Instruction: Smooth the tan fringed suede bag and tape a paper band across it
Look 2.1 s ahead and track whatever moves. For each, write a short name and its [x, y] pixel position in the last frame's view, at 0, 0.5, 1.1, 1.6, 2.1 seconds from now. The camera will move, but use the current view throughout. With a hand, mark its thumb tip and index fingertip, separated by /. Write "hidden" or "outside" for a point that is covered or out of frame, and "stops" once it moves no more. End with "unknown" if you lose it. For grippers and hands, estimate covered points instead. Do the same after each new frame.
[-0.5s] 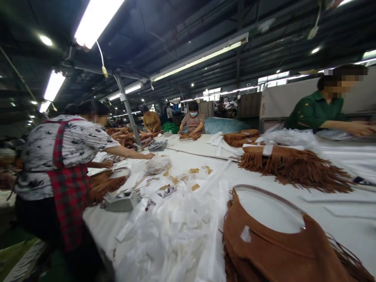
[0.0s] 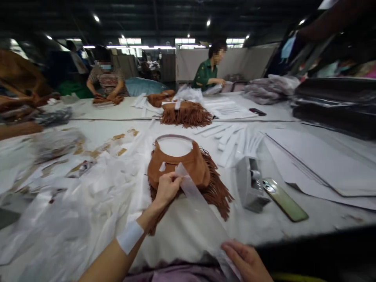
translucent white paper band: [204, 215] [206, 229] [182, 194] [181, 194] [179, 192]
left hand: [182, 175]/[181, 181] [184, 193]/[183, 198] [159, 201]/[165, 187] [159, 197]/[163, 189] [162, 192]/[162, 186]
right hand: [226, 246]/[225, 258] [237, 241]/[229, 230] [195, 212]/[183, 201] [188, 210]/[179, 201] [186, 212]/[177, 202]

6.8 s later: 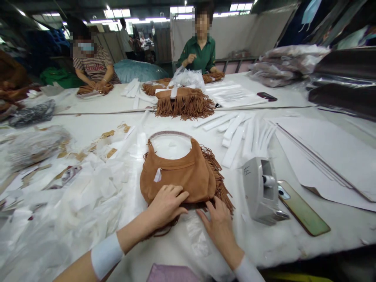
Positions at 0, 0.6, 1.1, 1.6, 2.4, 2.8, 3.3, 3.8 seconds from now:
tan fringed suede bag: [177, 177] [182, 171] [181, 176] [179, 175] [173, 175] [173, 174] [175, 174] [170, 174]
translucent white paper band: [197, 233] [197, 233] [199, 222] [199, 221] [174, 206] [174, 207] stops
left hand: [186, 207]/[188, 193] [189, 186]/[186, 189] [186, 216]/[187, 215] [166, 212]/[178, 204] [172, 218]/[176, 221] [172, 222]/[174, 225] [173, 226]/[175, 228] [175, 228]/[178, 230]
right hand: [200, 207]/[205, 200] [225, 199]/[222, 198] [208, 227]/[204, 231] [210, 197]/[210, 195] [205, 201]/[200, 197] [214, 198]/[205, 194] [213, 201]/[208, 199] [201, 200]/[200, 185]

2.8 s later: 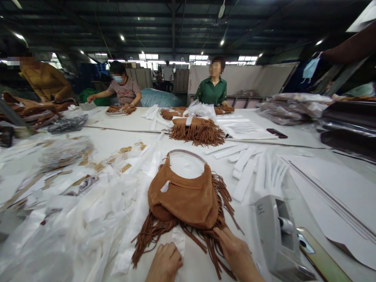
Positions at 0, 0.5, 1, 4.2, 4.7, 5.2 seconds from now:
tan fringed suede bag: [183, 200] [185, 200] [183, 199] hidden [190, 191] [192, 192]
left hand: [175, 256]/[178, 261] [177, 261]/[179, 266] [178, 266]/[182, 270] unknown
right hand: [224, 235]/[213, 228] [223, 238]/[217, 235] [211, 235]/[211, 217] unknown

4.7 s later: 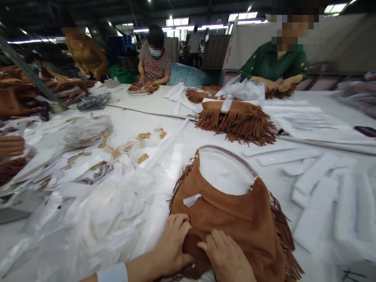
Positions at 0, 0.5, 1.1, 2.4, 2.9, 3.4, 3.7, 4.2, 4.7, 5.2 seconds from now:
tan fringed suede bag: [226, 227] [226, 225] [221, 234] [225, 225] [225, 226] [225, 224] [225, 229] [222, 230] [221, 228] [218, 229]
left hand: [189, 260]/[190, 234] [193, 250]/[190, 240] [187, 250]/[190, 245] [239, 260]/[227, 261] [237, 266]/[226, 263] [235, 264]/[229, 260] [235, 270]/[230, 271] outside/[229, 277] [223, 270]/[221, 269] [211, 259]/[228, 263]
right hand: [203, 240]/[206, 245] [202, 243]/[200, 248] [291, 281]/[269, 264] outside outside outside outside outside outside [283, 274]/outside

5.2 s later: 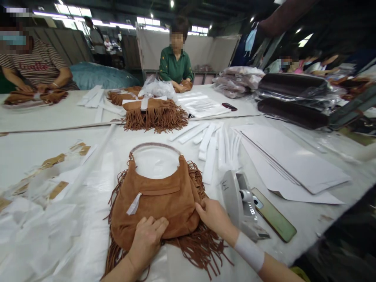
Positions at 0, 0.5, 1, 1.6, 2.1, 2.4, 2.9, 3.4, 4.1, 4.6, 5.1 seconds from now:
left hand: [156, 229]/[168, 221] [160, 224]/[163, 224] [143, 240]/[140, 219] [157, 241]/[158, 228] [149, 233]/[149, 214] [134, 242]/[133, 229] [136, 240]/[150, 228] [140, 238]/[152, 228] [190, 229]/[185, 220] [181, 229]/[188, 228] [195, 224]/[186, 220]
right hand: [197, 202]/[202, 211] [197, 196]/[198, 199] [178, 222]/[175, 225] [180, 229]/[171, 223] [183, 222]/[174, 219] [183, 220]/[174, 218] [181, 226]/[171, 221] [187, 224]/[189, 228] [207, 223]/[203, 211] [208, 220]/[201, 219] [193, 204]/[195, 206]

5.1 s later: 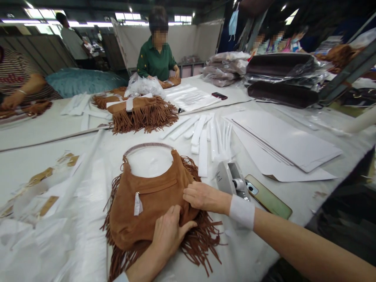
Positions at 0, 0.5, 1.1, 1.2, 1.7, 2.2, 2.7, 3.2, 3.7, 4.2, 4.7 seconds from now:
tan fringed suede bag: [153, 204] [151, 206] [151, 204] [151, 204] [152, 203] [158, 200] [158, 195] [152, 204] [154, 201] [155, 201] [153, 205]
left hand: [190, 220]/[181, 218] [180, 217]/[183, 218] [189, 212]/[184, 211] [187, 212]/[183, 210] [186, 217]/[183, 209] [179, 211]/[182, 214] [150, 232]/[145, 228] [141, 251]/[148, 230] [136, 236]/[134, 228] [123, 248]/[125, 236] [120, 246]/[124, 243]
right hand: [187, 201]/[189, 203] [194, 209]/[189, 205] [191, 201]/[189, 201] [190, 198]/[188, 199] [192, 213]/[194, 207] [193, 208]/[193, 213] [193, 200]/[190, 202] [171, 236]/[165, 233] [177, 211]/[175, 211] [179, 213]/[171, 213] [182, 218]/[173, 220]

